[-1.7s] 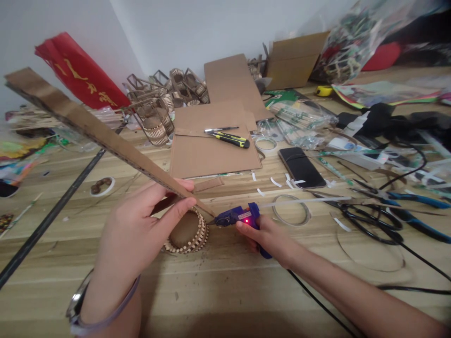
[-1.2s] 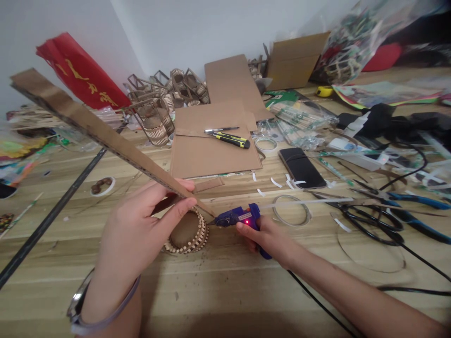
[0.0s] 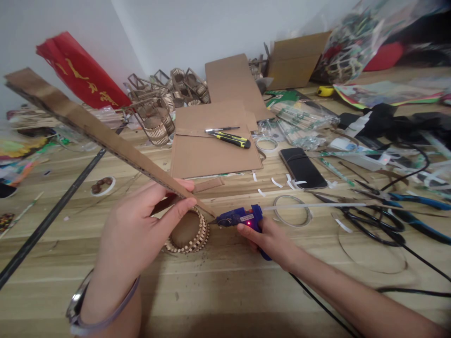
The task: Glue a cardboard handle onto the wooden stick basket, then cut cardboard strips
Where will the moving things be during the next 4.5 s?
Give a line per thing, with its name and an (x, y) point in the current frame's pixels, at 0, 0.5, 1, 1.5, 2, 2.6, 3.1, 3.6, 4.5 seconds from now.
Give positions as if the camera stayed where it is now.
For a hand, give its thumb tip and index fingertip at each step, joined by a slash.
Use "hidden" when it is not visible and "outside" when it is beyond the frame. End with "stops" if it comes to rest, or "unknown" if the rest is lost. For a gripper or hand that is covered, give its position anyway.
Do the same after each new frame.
long cardboard strip: (113, 143) (113, 143) (115, 144) (114, 142) (113, 142) (112, 141) (116, 143) (123, 147) (140, 148)

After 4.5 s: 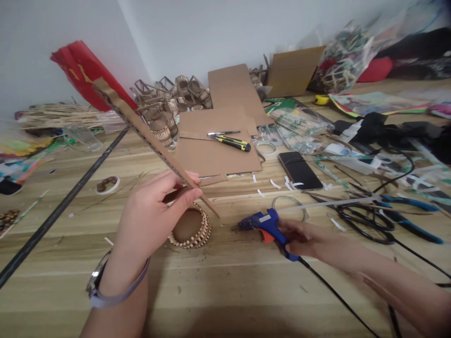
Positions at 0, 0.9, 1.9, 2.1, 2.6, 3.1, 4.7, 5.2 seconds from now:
long cardboard strip: (155, 146) (230, 136) (230, 136) (234, 136) (205, 141) (204, 142) (244, 140) (252, 154)
round wooden stick tray: (188, 224) (188, 224) (187, 224) (187, 224) (188, 223) (188, 223) (211, 187) (210, 186)
left hand: (196, 188)/(197, 186) (131, 209)/(110, 184) (193, 249)/(166, 204) (196, 249)/(170, 204) (197, 247)/(170, 205) (197, 246)/(170, 205) (190, 253)/(173, 203) (199, 257)/(183, 205)

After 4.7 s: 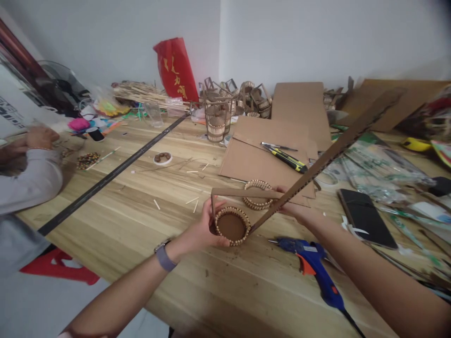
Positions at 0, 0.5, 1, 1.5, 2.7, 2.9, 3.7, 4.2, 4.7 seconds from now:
long cardboard strip: (324, 161) (328, 179) (328, 154) (333, 156) (355, 202) (368, 205) (378, 211) (381, 219) (391, 234)
wooden stick basket with cardboard handle: (231, 225) (232, 226) (232, 226) (233, 229) (265, 273) (264, 272) (262, 275) (260, 277) (250, 259)
left hand: (230, 246)/(217, 194) (233, 254)/(227, 200) (233, 253)/(225, 198) (238, 255)/(227, 202) (313, 246)/(322, 241) (311, 247)/(312, 251) (327, 272)/(312, 254) (324, 273)/(313, 250) (265, 245)/(273, 226)
right hand: (263, 193)/(265, 195) (256, 235)/(254, 236) (253, 231)/(253, 239) (257, 238)/(250, 243) (272, 265)/(262, 264) (272, 265)/(262, 264) (277, 268)/(270, 271) (315, 267)/(312, 237) (318, 263)/(310, 241)

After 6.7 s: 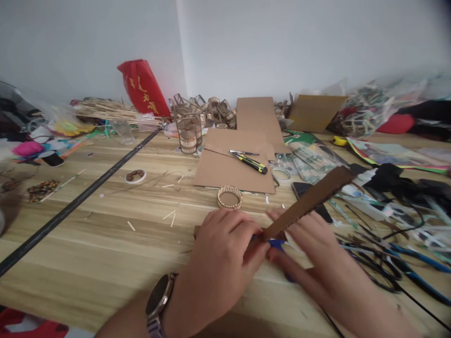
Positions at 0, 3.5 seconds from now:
long cardboard strip: (304, 205) (252, 209)
black scissors: (366, 263) (292, 245)
left hand: (265, 242)/(262, 239) (226, 249)/(237, 247)
right hand: (277, 243)/(268, 220) (278, 264)/(271, 235)

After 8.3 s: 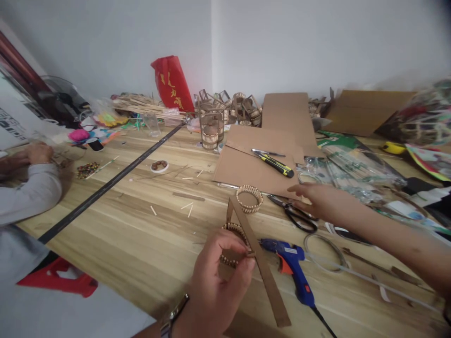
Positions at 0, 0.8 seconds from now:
left hand: (243, 256)/(245, 255) (253, 258)/(257, 257)

